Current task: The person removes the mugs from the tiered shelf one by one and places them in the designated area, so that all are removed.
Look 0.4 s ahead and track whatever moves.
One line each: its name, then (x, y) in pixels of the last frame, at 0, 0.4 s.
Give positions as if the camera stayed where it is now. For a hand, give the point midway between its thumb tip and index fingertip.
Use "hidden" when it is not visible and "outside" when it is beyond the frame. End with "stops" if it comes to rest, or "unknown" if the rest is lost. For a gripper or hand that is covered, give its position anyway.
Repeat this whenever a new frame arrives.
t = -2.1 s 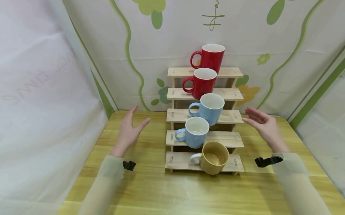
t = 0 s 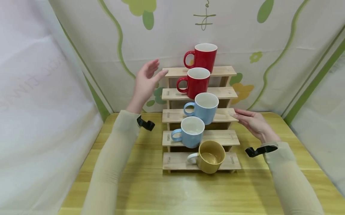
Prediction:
left hand: (162, 63) (174, 43)

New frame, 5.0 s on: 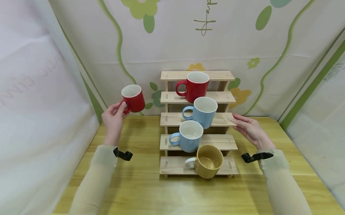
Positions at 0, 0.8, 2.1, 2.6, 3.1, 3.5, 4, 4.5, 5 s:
red mug: (133, 99) (139, 119) (144, 120) (146, 120) (146, 120) (146, 120) (146, 120) (146, 120) hidden
left hand: (123, 102) (135, 122) (141, 126) (129, 114) (130, 92) (145, 82) (164, 80) (178, 79) (183, 81)

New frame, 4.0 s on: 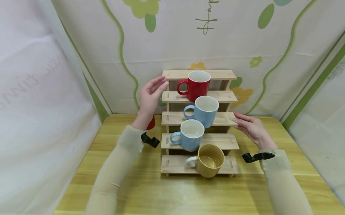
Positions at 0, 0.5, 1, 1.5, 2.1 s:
left hand: (166, 79) (179, 78) (184, 80) stops

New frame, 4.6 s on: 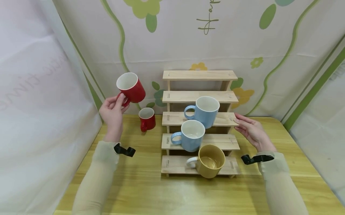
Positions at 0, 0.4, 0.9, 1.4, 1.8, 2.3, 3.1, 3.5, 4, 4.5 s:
red mug: (131, 88) (124, 95) (123, 105) (127, 112) (129, 116) (130, 118) stops
left hand: (120, 95) (115, 102) (116, 111) (120, 117) (123, 121) (125, 123) (128, 124) (120, 118) (129, 101) (153, 99)

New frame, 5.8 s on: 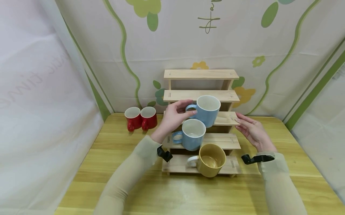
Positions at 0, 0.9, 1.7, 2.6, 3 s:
light blue mug: (207, 110) (207, 110) (207, 111) (204, 102) (189, 94)
left hand: (195, 106) (194, 107) (195, 107) (189, 101) (174, 95)

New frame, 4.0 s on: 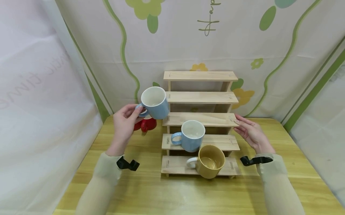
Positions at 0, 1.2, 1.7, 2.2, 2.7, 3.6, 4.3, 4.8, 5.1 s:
light blue mug: (155, 103) (120, 110) (112, 109) (112, 110) (115, 115) (118, 118) stops
left hand: (141, 107) (108, 116) (103, 115) (102, 115) (107, 120) (111, 124) (103, 115) (112, 101) (124, 100)

